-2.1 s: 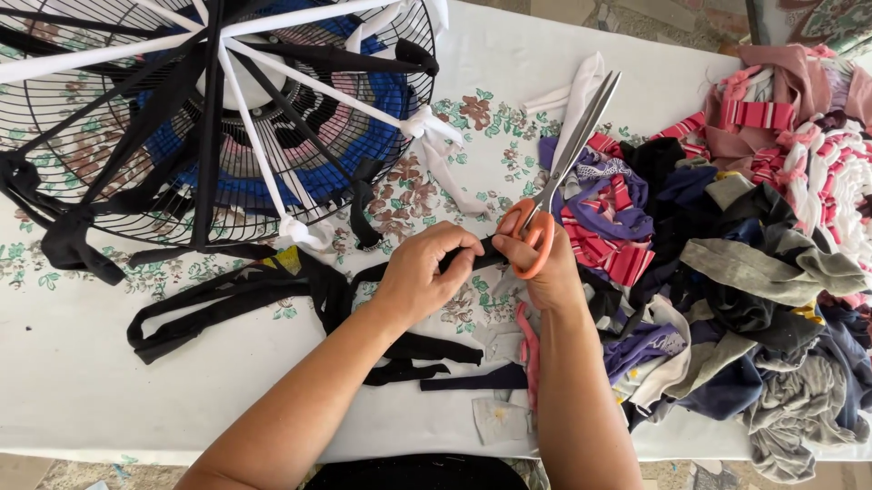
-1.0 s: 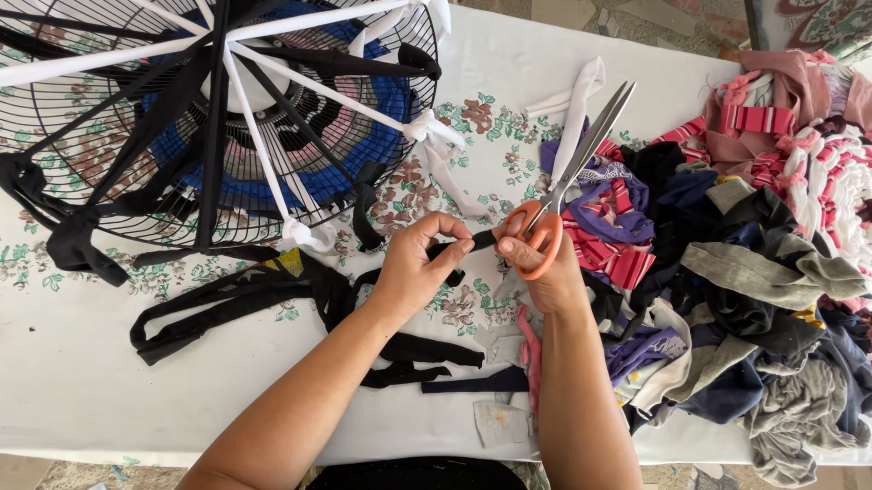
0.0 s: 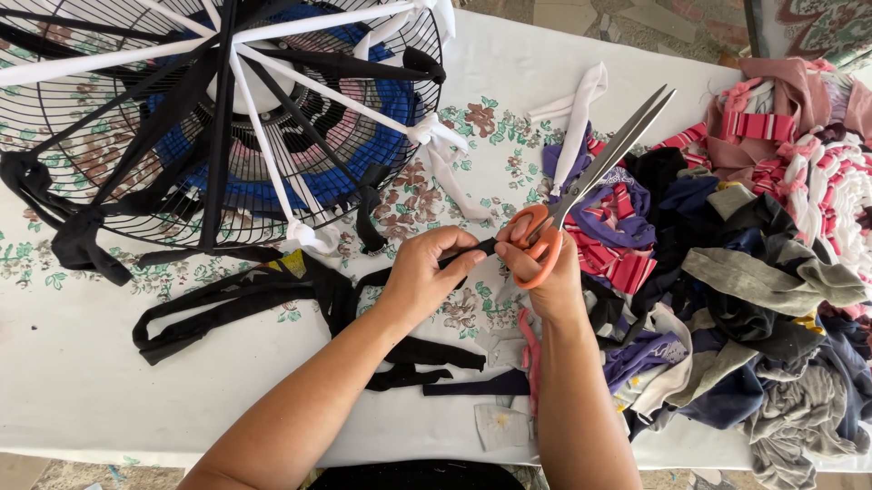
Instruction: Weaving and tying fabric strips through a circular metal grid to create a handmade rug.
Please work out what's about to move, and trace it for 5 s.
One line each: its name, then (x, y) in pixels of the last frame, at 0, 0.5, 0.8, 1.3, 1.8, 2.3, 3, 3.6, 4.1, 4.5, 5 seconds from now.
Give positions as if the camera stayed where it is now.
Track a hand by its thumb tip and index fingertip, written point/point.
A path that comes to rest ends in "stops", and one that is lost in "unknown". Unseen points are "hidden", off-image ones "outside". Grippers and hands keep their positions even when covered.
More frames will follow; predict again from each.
orange-handled scissors: (564, 204) (463, 256) (460, 253) (459, 255) (461, 256) (466, 256) (507, 204) stops
black fabric strip: (373, 279) (384, 260) (386, 226) (387, 225) (386, 223) (390, 222) (443, 246) (389, 264) stops
long black fabric strip: hidden (594, 304) (594, 304) (594, 304) (594, 304) (594, 304) (594, 304) (580, 283) (526, 285) (424, 229) (509, 294)
left hand: (483, 260)/(477, 251) (411, 196)/(419, 199) (431, 212)/(426, 215) (433, 214)/(428, 212) (432, 214)/(427, 215) (435, 213)/(430, 214) (448, 248)/(450, 238) (487, 276)/(488, 284) (476, 297)/(481, 304) (259, 185)/(275, 209) (495, 328)/(497, 277)
right hand: (499, 252)/(516, 236) (465, 326)/(465, 283) (466, 320)/(469, 290) (470, 315)/(476, 297) (471, 306)/(484, 303) (471, 309)/(484, 301) (623, 258)/(636, 253) (521, 305)/(528, 302) (514, 296)/(541, 262) (616, 289)/(618, 262) (520, 294)/(538, 260)

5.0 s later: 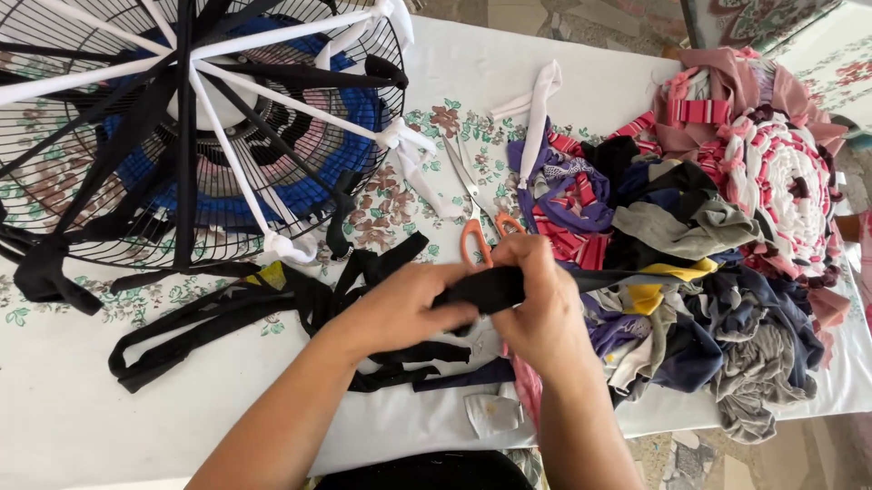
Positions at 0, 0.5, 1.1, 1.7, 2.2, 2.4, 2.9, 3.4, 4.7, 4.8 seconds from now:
orange-handled scissors: (477, 200) (477, 200) (477, 200) (477, 200) (478, 208) (508, 202) (524, 216) (509, 219) (435, 267) (430, 272)
long black fabric strip: (486, 289) (338, 230) (324, 270) (332, 240) (342, 258) (361, 255) (440, 284) (450, 285) (386, 261) (390, 261)
left hand: (475, 322)/(474, 274) (113, 212)/(139, 212) (179, 196)/(220, 198) (311, 206)/(319, 190) (453, 285)/(443, 270) (446, 301)/(451, 294) (447, 252)/(445, 238) (451, 273)/(452, 237) (377, 209)/(383, 208) (387, 212)/(390, 209)
right hand: (497, 288)/(512, 254) (666, 249)/(662, 245) (599, 244)/(602, 239) (491, 261)/(496, 248) (482, 243)/(512, 237) (503, 229)/(515, 226) (472, 262)/(490, 245) (455, 270)/(475, 251) (456, 326)/(439, 297) (449, 331)/(437, 301)

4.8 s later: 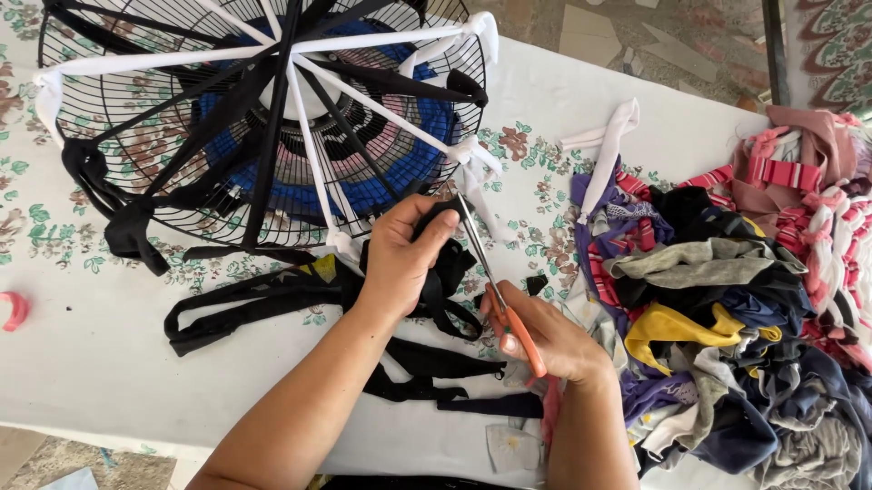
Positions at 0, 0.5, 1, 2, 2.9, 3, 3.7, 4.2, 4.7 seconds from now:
orange-handled scissors: (493, 283) (499, 282) (501, 283) (561, 235) stops
long black fabric strip: (448, 265) (452, 276) (451, 275) (454, 276) (494, 286) (495, 314) (559, 341) (502, 286) (486, 309)
left hand: (453, 218)/(456, 216) (472, 235)/(467, 242) (470, 232)/(468, 236) (466, 231)/(473, 208) (497, 271)/(499, 266) (502, 269)/(506, 267) (512, 309)/(523, 295) (454, 264)/(452, 254) (494, 266)/(468, 267)
right hand: (502, 345)/(485, 313) (502, 333)/(501, 321) (509, 328)/(512, 329) (565, 266)/(593, 253) (578, 252)/(573, 244) (559, 260)/(546, 239) (753, 312)/(740, 299) (629, 280)/(614, 276) (502, 339)/(498, 331)

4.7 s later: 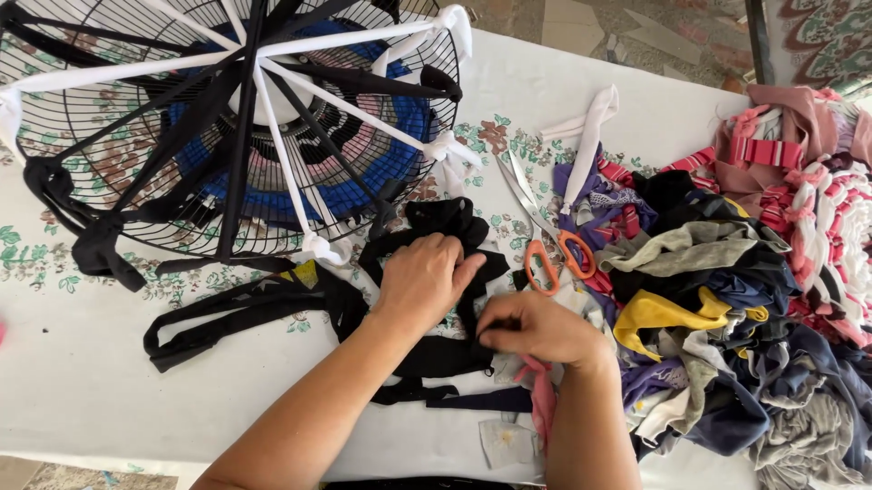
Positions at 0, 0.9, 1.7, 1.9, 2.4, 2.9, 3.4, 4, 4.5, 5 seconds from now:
black fabric strip: (385, 273) (385, 273) (472, 290) (472, 290) (468, 304) (480, 287) (480, 288) (476, 292) stops
long black fabric strip: (471, 302) (524, 329) (538, 317) (536, 316) (518, 322) (517, 312) (523, 317) (518, 319) (521, 324) (514, 319)
left hand: (477, 259)/(451, 261) (482, 268)/(488, 264) (496, 261)/(474, 263) (487, 259)/(473, 260) (495, 281)/(484, 289) (489, 266)/(493, 268) (485, 261)/(487, 262) (486, 257)/(486, 265) (488, 262)/(487, 267) (487, 271)/(485, 263)
right hand: (488, 332)/(484, 324) (545, 291)/(539, 288) (560, 273)/(553, 268) (553, 273)/(547, 269) (506, 303)/(501, 295) (528, 266)/(526, 256) (520, 276)/(521, 264) (502, 274)/(503, 267) stops

